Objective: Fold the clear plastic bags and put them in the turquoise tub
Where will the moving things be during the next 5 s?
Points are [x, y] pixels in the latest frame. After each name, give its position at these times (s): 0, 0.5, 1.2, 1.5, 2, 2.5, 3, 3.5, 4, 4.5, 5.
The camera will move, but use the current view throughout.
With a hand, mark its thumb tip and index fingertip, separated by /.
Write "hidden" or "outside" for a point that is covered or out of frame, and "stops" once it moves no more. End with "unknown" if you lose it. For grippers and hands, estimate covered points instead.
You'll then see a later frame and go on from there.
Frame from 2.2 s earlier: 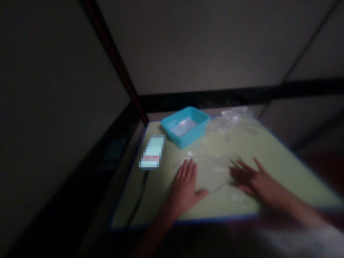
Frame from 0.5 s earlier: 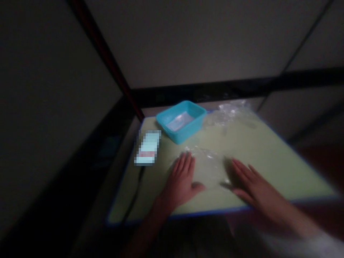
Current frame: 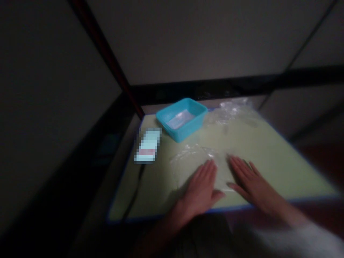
left hand: [224, 194]/[217, 168] [229, 196]/[220, 167] [213, 193]/[210, 169] [202, 194]/[203, 171] stops

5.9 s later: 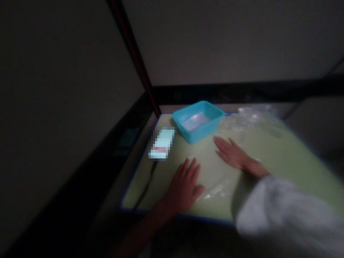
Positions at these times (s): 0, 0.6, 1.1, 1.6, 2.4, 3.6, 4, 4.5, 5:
clear plastic bag: [215, 171] [216, 170] [214, 168] [223, 170] [226, 172] [229, 173] [262, 208] [218, 177] [219, 176]
left hand: [204, 188]/[202, 166] [214, 165]/[209, 151] [197, 166]/[193, 152] [222, 182]/[218, 162] [208, 203]/[215, 182] [203, 184]/[206, 187] [208, 200]/[211, 205] [203, 155]/[201, 158] [194, 154]/[195, 152]
right hand: [218, 153]/[213, 140] [219, 153]/[213, 141] [225, 152]/[220, 135] [231, 189]/[232, 166] [268, 216]/[256, 210] [286, 204]/[274, 199] outside [244, 146]/[243, 145] [238, 139]/[234, 137]

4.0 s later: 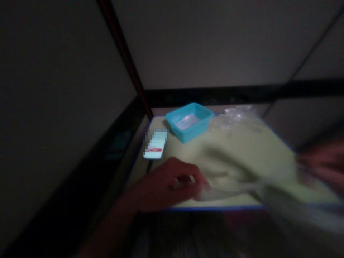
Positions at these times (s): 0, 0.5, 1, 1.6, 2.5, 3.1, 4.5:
clear plastic bag: [245, 185] [211, 172] [212, 172] [214, 175] [215, 176] [217, 175] [210, 166]
left hand: [202, 185]/[205, 190] [196, 153]/[194, 156] [187, 154]/[188, 151] [206, 164]/[209, 156] [202, 160]/[206, 147] [198, 171]/[199, 156] [187, 186]/[191, 172]
right hand: [306, 170]/[301, 163] [231, 142]/[230, 141] [225, 136]/[222, 135] [221, 143]/[222, 144] [221, 149]/[217, 148] [234, 158]/[227, 154] [227, 170]/[228, 176]

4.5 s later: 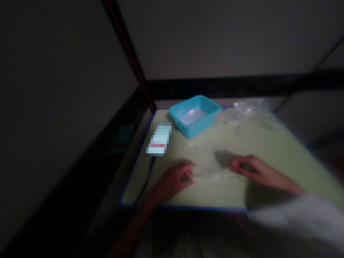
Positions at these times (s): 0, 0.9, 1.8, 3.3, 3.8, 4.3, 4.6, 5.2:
clear plastic bag: [215, 163] [218, 161] [217, 161] [214, 175] [211, 173] [211, 173] [212, 173] [211, 166]
left hand: [191, 182]/[195, 168] [210, 196]/[210, 171] [188, 189]/[193, 167] [206, 199]/[212, 179] [193, 161]/[196, 147] [194, 157]/[200, 148] [194, 164]/[202, 156] [192, 172]/[202, 167]
right hand: [234, 170]/[235, 175] [214, 210]/[209, 175] [220, 207]/[217, 172] [237, 182]/[225, 164] [237, 218]/[220, 183] [241, 227]/[222, 189] [243, 221]/[225, 192] [240, 190]/[226, 185]

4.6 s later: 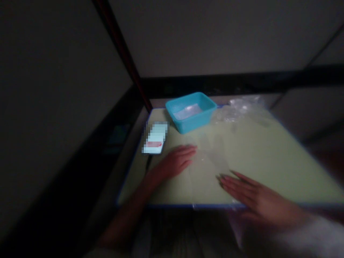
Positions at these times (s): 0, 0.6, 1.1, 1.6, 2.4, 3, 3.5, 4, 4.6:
clear plastic bag: [209, 171] [208, 164] [210, 164] [209, 164] [208, 167] [207, 152] [207, 149] [207, 146] [205, 150]
left hand: [191, 162]/[199, 154] [189, 171]/[199, 165] [199, 193]/[203, 170] [200, 181]/[206, 174] [199, 179]/[210, 173] [195, 150]/[199, 154] [199, 147]/[201, 152] [195, 143]/[194, 146] [192, 160]/[188, 147]
right hand: [239, 216]/[222, 189] [236, 186]/[222, 182] [239, 181]/[225, 178] [231, 186]/[219, 172] [225, 177]/[214, 169] [220, 147]/[210, 149] [216, 143]/[216, 148] [223, 145]/[225, 137] [223, 152]/[226, 140]

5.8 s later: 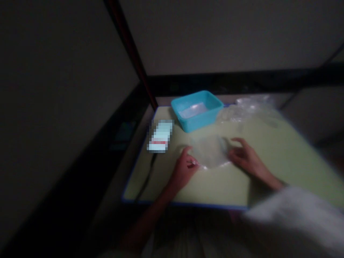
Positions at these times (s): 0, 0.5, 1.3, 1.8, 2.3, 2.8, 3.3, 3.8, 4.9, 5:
left hand: [200, 167]/[194, 149] [196, 165]/[183, 148] [203, 170]/[195, 150] [197, 170]/[184, 149] [194, 172]/[186, 146] [188, 171]/[192, 158] [191, 166]/[194, 151] [198, 174]/[191, 151] [199, 171]/[187, 147] [199, 171]/[185, 147]
right hand: [229, 155]/[231, 142] [229, 156]/[231, 143] [229, 157]/[230, 145] [231, 156]/[232, 145] [232, 158]/[231, 145] [213, 200]/[204, 172] [208, 194]/[202, 165] [217, 174]/[210, 156] [212, 199]/[204, 173] [213, 198]/[205, 173]

